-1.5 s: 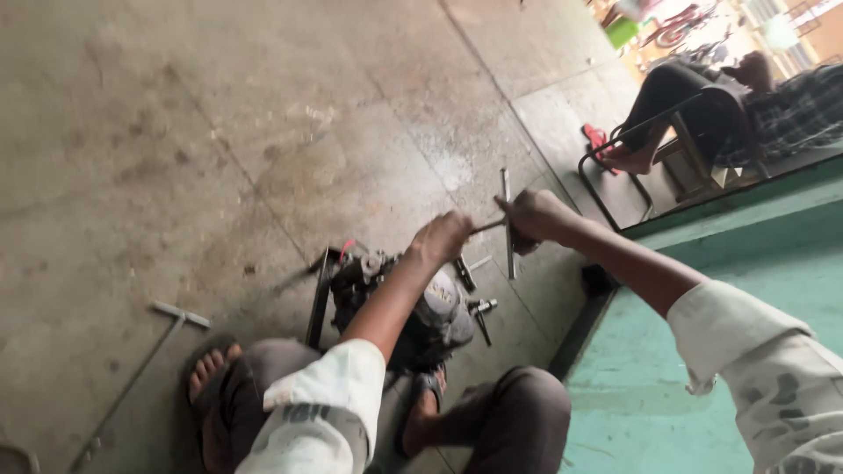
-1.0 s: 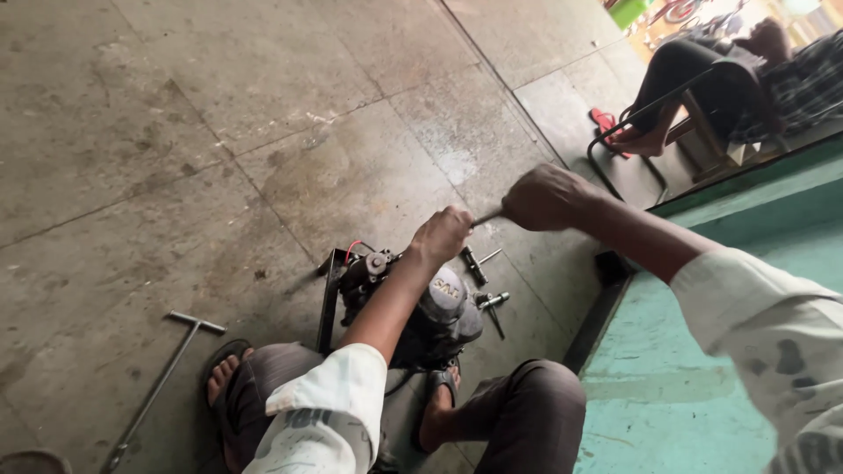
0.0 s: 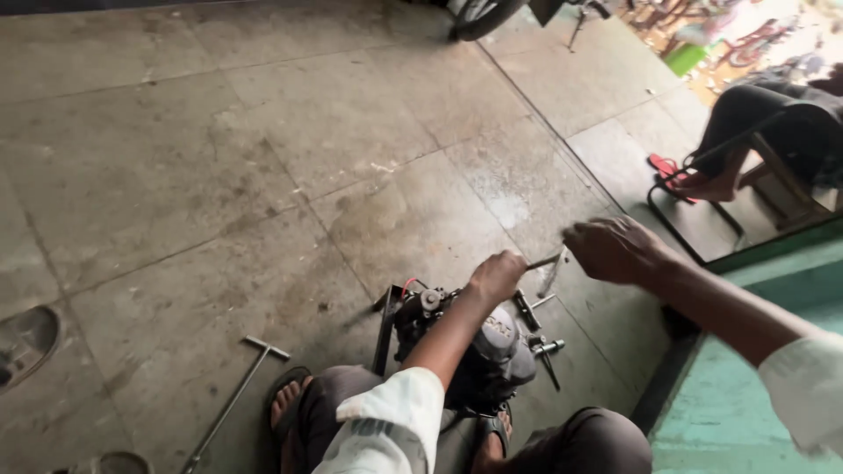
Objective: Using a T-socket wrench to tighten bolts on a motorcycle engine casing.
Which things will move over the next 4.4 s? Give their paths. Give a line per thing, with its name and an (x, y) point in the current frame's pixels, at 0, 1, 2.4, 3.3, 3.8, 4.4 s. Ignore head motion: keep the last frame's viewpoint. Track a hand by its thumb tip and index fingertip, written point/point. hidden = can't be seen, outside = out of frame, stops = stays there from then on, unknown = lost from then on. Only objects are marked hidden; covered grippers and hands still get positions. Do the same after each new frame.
left hand: (508, 269)/(518, 267) (505, 264)/(508, 271) stops
right hand: (563, 237)/(571, 232) (549, 237)/(576, 267) (549, 238)/(569, 267) (542, 240)/(563, 270) (540, 246)/(567, 264) (544, 244)/(564, 249)

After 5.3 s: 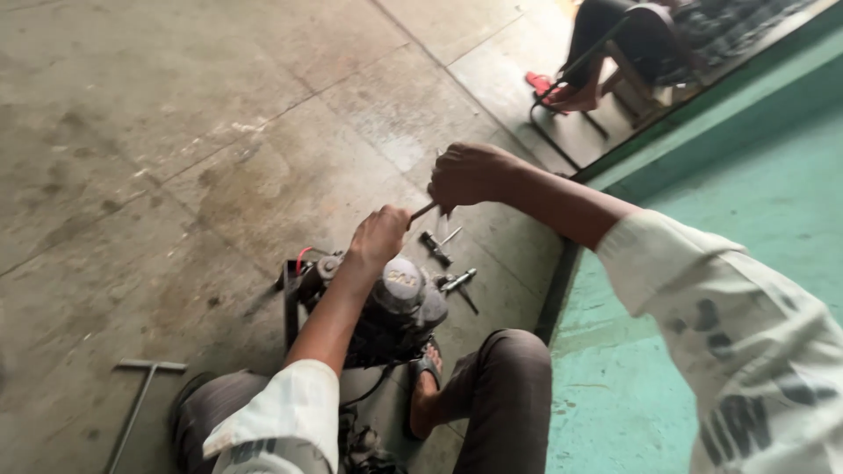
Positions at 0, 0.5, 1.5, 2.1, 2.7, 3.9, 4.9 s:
long steel T-socket wrench: (420, 213) (421, 213) (418, 205) (417, 202) (402, 210) (363, 198) (370, 213)
left hand: (398, 224)/(403, 227) (396, 224)/(400, 225) (394, 216)/(399, 220) (398, 216)/(397, 219) (398, 219)/(404, 218) (390, 196)/(384, 180) (401, 195)/(392, 180)
right hand: (438, 202)/(440, 177) (440, 194)/(415, 176) (426, 191)/(454, 211) (423, 182)/(445, 196) (387, 194)/(409, 220) (405, 173)/(412, 168) (431, 149)/(431, 141)

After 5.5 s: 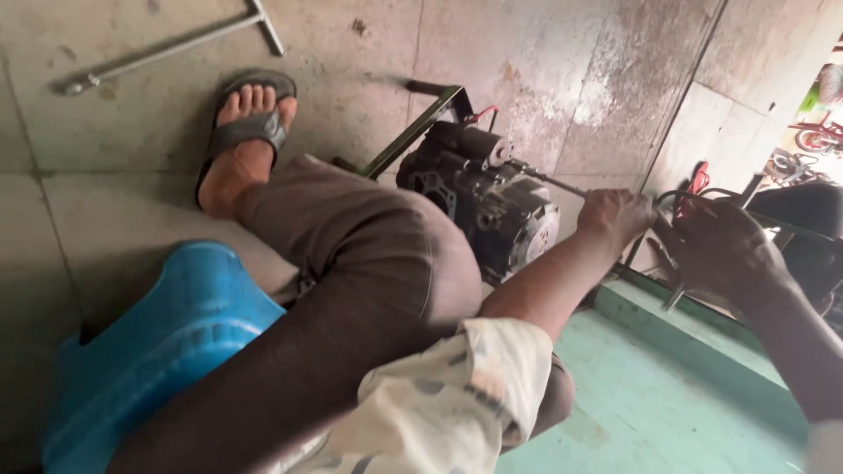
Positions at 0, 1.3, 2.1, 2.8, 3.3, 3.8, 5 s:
long steel T-socket wrench: (577, 192) (656, 256) (639, 242) (645, 245) (649, 249) (643, 259) (640, 250)
left hand: (624, 220)/(632, 202) (639, 239)/(623, 230) (599, 223)/(599, 212) (609, 218)/(602, 213) (625, 228)/(614, 222) (634, 234)/(613, 238) (635, 228)/(622, 229)
right hand: (686, 246)/(657, 211) (694, 285)/(696, 276) (686, 263)/(682, 261) (690, 263)/(685, 260) (686, 261)/(681, 261) (667, 274)/(678, 267) (658, 257)/(659, 249)

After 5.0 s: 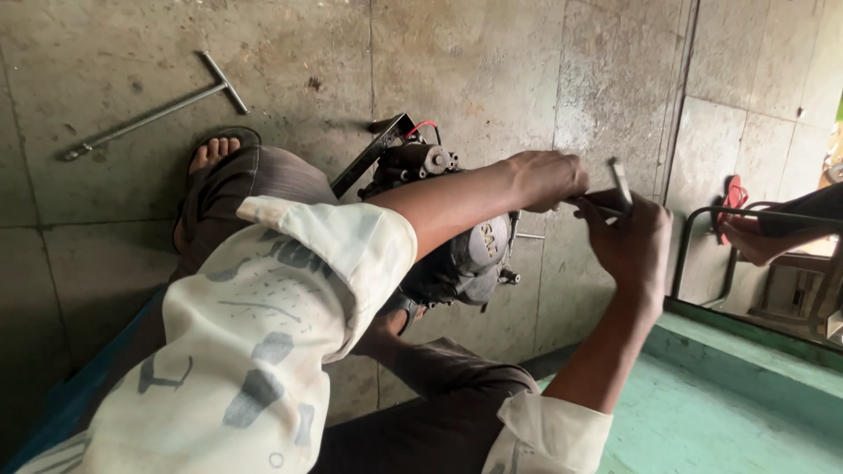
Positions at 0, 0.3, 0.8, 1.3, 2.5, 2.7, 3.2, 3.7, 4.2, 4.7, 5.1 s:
long steel T-socket wrench: (580, 203) (586, 197) (615, 168) (607, 188) (598, 186) (590, 176) (587, 175) (601, 206) (594, 209) (592, 225) (595, 210)
left hand: (577, 186)/(566, 191) (560, 199)/(561, 178) (590, 170)/(625, 161) (621, 200)/(632, 178) (600, 200)/(614, 191) (614, 199)/(628, 176) (610, 199)/(624, 186) (613, 212)/(610, 208) (592, 197)/(566, 210) (577, 223)/(569, 225) (571, 209)/(569, 205)
right hand: (585, 199)/(587, 192) (624, 185)/(634, 171) (584, 204)/(621, 175) (565, 189)/(568, 180) (563, 192)/(563, 188) (562, 184)/(561, 179) (546, 184)/(548, 185) (554, 190)/(556, 190) (619, 235)/(643, 208) (620, 222)/(623, 208) (629, 195)/(631, 230)

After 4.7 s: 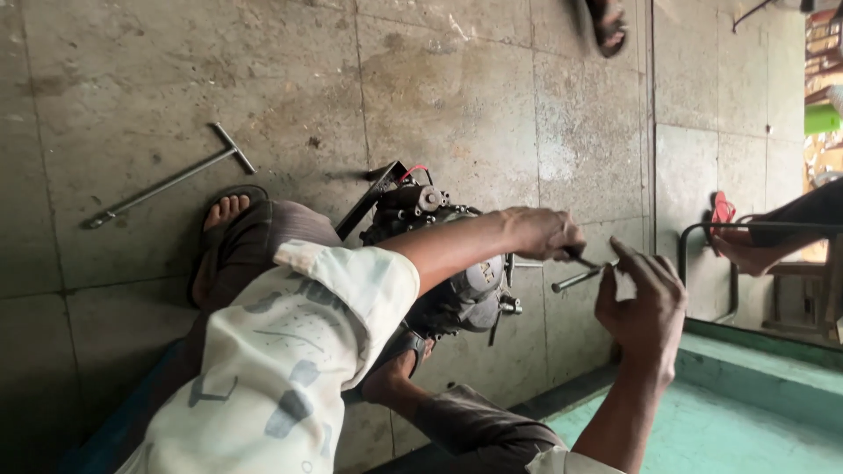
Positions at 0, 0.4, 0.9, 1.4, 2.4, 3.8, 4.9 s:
long steel T-socket wrench: (585, 261) (586, 246) (578, 244) (574, 242) (572, 235) (565, 243) (569, 242)
left hand: (571, 258)/(564, 260) (564, 246)/(562, 241) (556, 236)/(561, 241) (557, 242)/(544, 238) (559, 211)/(551, 217) (546, 235)/(529, 232) (543, 216)/(525, 220)
right hand: (609, 258)/(611, 245) (615, 231)/(621, 263) (620, 255)/(607, 219) (606, 239)/(615, 262) (622, 247)/(619, 247) (603, 251)/(615, 236) (584, 235)/(600, 244)

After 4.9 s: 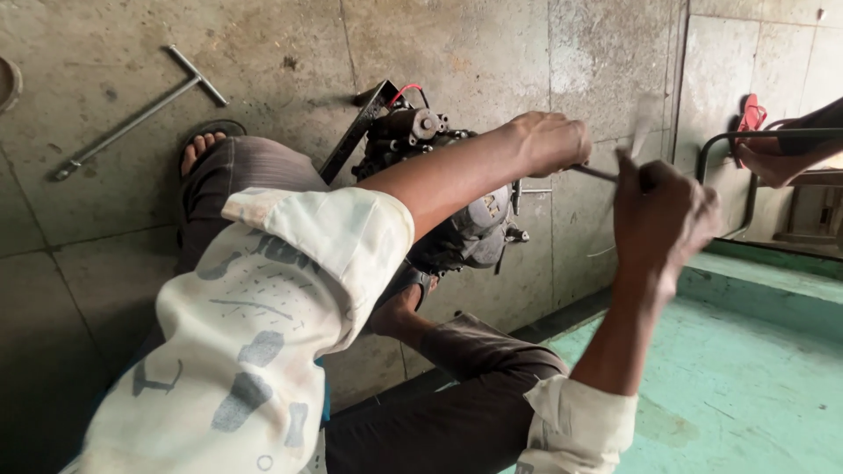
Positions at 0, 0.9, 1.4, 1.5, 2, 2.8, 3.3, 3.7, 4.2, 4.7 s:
long steel T-socket wrench: (593, 172) (597, 159) (590, 166) (596, 167) (590, 176) (569, 177) (568, 176) (572, 172) (597, 163) (606, 176)
left hand: (562, 144)/(542, 150) (555, 139)/(554, 135) (576, 141)/(552, 154) (560, 144)/(536, 143) (549, 153)/(532, 155) (560, 172)/(548, 167) (557, 170)/(551, 165) (556, 163)/(552, 162) (542, 160)/(546, 153) (576, 159)/(566, 162)
right hand: (613, 163)/(631, 173) (609, 173)/(630, 152) (618, 201)/(625, 150) (623, 197)/(635, 153) (613, 178)/(619, 177) (600, 191)/(584, 173) (599, 195)/(580, 172) (592, 183)/(580, 168) (619, 145)/(595, 156) (662, 205)/(642, 166)

